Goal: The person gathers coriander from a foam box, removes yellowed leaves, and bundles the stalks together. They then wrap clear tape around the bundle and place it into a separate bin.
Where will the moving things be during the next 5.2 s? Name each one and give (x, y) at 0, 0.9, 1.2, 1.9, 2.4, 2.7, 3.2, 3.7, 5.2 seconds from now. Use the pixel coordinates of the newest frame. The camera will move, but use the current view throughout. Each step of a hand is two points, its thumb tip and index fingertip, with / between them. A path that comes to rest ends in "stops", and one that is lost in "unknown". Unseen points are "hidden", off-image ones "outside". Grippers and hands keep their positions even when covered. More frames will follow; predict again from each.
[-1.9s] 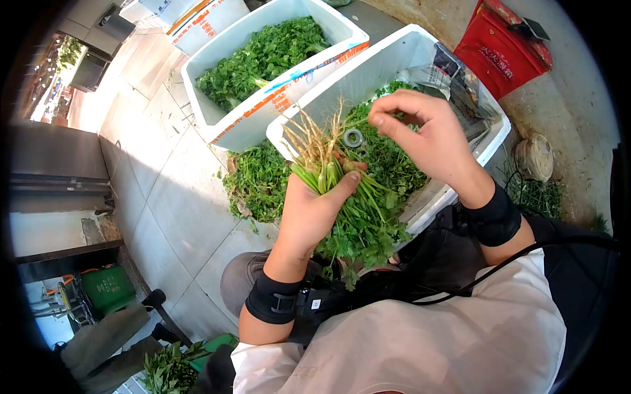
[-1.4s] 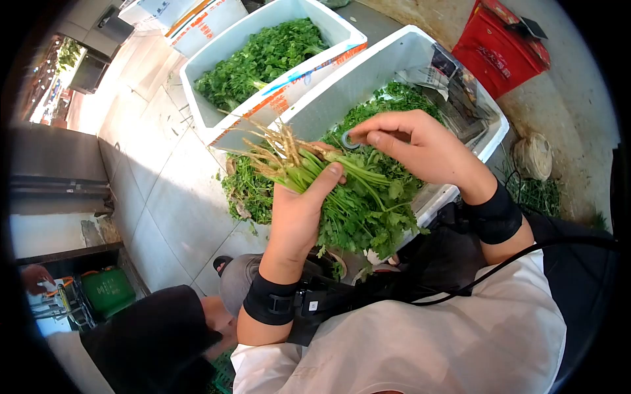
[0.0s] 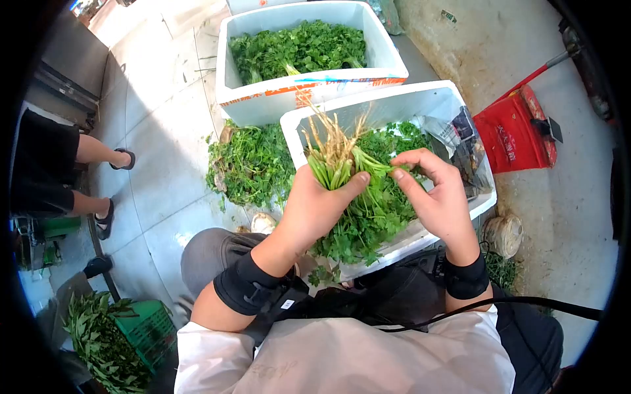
bunch of coriander with roots: (350, 192) (353, 194) (358, 196) (358, 188) (359, 206) (361, 208) (362, 207) (364, 210) (356, 201)
left hand: (366, 179)/(357, 162) (366, 175)/(363, 161) (372, 176)/(366, 167) (371, 171)/(370, 163) (370, 171)/(367, 172) (371, 175)/(367, 175) (375, 188)/(373, 175) (377, 203)/(380, 188) (374, 202)/(380, 182)
right hand: (395, 175)/(395, 162) (385, 186)/(387, 169) (390, 182)/(393, 171) (394, 184)/(398, 178) (388, 191)/(389, 178) (390, 193)/(390, 184) (389, 193)/(387, 183) (389, 201)/(387, 193) (388, 194)/(381, 183)

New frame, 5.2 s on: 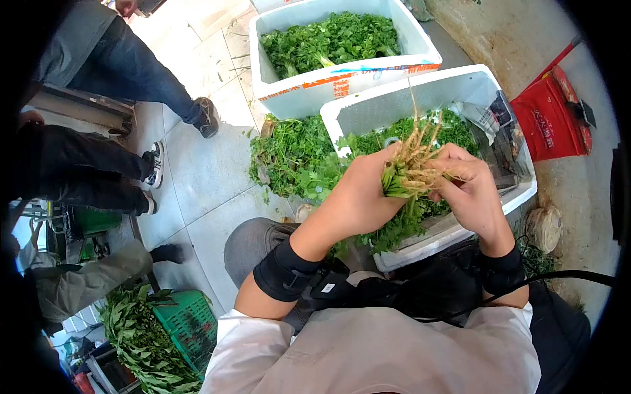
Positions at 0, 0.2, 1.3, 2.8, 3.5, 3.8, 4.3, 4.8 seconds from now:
bunch of coriander with roots: (396, 185) (401, 187) (404, 193) (377, 185) (397, 187) (395, 182) (394, 177) (391, 182)
single coriander plant with root: hidden hidden hidden (452, 172) (418, 182) hidden hidden hidden
left hand: (413, 186)/(419, 165) (417, 169)/(417, 159) (415, 172)/(416, 160) (402, 169)/(402, 159) (404, 153)/(402, 143) (401, 149)/(397, 139) stops
right hand: (428, 177)/(421, 166) (431, 175)/(427, 160) (482, 134)/(485, 102) (460, 142)/(441, 137) (438, 182)/(422, 165) (441, 188)/(432, 173) (448, 166)/(441, 162) (451, 157)/(444, 144)

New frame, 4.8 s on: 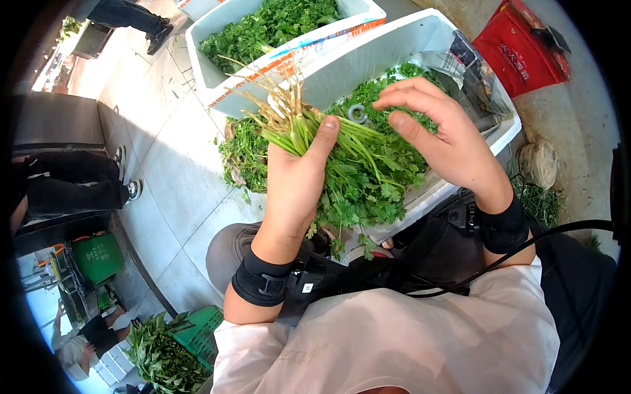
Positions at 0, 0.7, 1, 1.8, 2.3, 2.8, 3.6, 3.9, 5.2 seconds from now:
bunch of coriander with roots: (335, 158) (338, 158) (338, 158) (353, 171) (349, 161) (337, 160) (335, 153) (338, 155) (337, 159)
left hand: (333, 116)/(327, 110) (340, 118)/(329, 110) (345, 123)/(335, 116) (370, 146)/(369, 133) (356, 130)/(353, 110) (335, 122)/(333, 114) (343, 121)/(337, 119) (356, 132)/(344, 114) (352, 137)/(346, 117)
right hand: (396, 110)/(386, 99) (389, 133)/(380, 130) (392, 118)/(379, 123) (430, 73)/(423, 57) (379, 150)/(362, 126) (382, 125)/(362, 115) (378, 141)/(372, 126) (387, 136)/(379, 124) (442, 67)/(449, 41)

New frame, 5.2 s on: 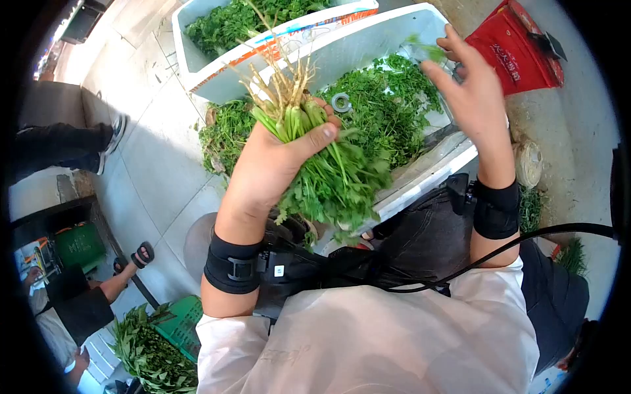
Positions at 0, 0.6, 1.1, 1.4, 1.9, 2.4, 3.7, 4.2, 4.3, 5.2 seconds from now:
bunch of coriander with roots: (317, 148) (337, 154) (326, 152) (323, 146) (275, 123) (260, 119) (339, 105) (326, 100) (331, 101) (305, 80)
left hand: (334, 126)/(329, 105) (369, 141)/(364, 107) (333, 108)/(333, 98) (325, 100)/(329, 99) (305, 104)/(287, 112) (292, 107)/(278, 91) (367, 73)/(356, 57) (333, 65)/(326, 53) (339, 67)/(330, 54) (297, 37)/(287, 35)
right hand: (433, 59)/(444, 34) (350, 120)/(346, 107) (347, 128)/(337, 90) (335, 147)/(344, 104) (360, 122)/(358, 113) (339, 128)/(339, 121) (376, 85)/(368, 60) (385, 101)/(369, 79) (390, 113)/(373, 84) (442, 67)/(432, 52)

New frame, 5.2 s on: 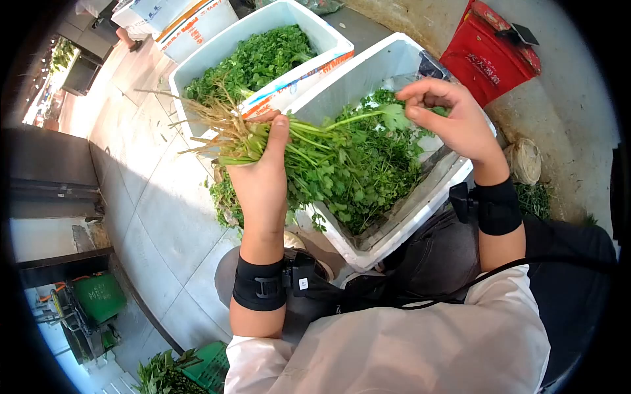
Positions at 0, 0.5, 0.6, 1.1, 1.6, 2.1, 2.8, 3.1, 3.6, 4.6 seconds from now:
bunch of coriander with roots: (291, 148) (334, 161) (339, 166) (340, 157) (330, 155) (331, 156) (351, 169) (352, 172) (340, 182) (320, 174)
left hand: (278, 114)/(270, 110) (337, 145)/(327, 134) (338, 148)/(331, 131) (341, 132)/(333, 120) (342, 131)/(330, 119) (343, 131)/(329, 117) (366, 153)/(362, 139) (368, 162)/(365, 144) (353, 164)/(349, 150) (327, 150)/(318, 139)
right hand: (405, 109)/(394, 97) (391, 157)/(380, 131) (382, 164)/(370, 138) (390, 142)/(383, 127) (391, 142)/(385, 131) (390, 139)/(386, 125) (395, 129)/(392, 118) (391, 129)/(384, 115) (431, 78)/(430, 71) (467, 92)/(468, 92)

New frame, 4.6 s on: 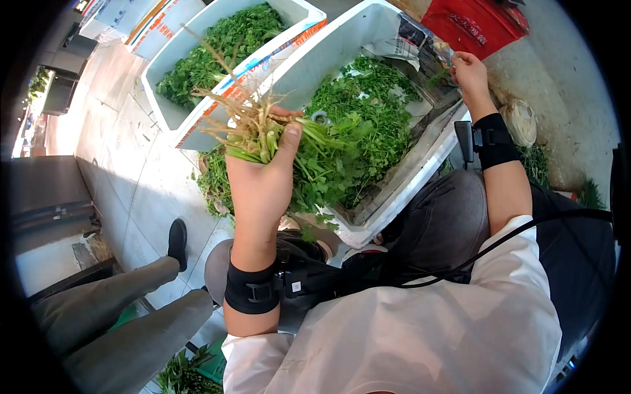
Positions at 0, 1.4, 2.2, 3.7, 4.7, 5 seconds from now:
bunch of coriander with roots: (291, 150) (290, 145) (298, 144) (310, 154) stops
left hand: (295, 123)/(284, 112) (295, 114)/(283, 101) (312, 124)/(305, 109) (324, 135)/(317, 115) (320, 131)/(315, 124) (322, 129)/(317, 121)
right hand: (453, 51)/(453, 51) (346, 122)/(334, 106) (344, 121)/(339, 109) (336, 124)/(327, 110) (408, 56)/(408, 49) (363, 94)/(364, 79)

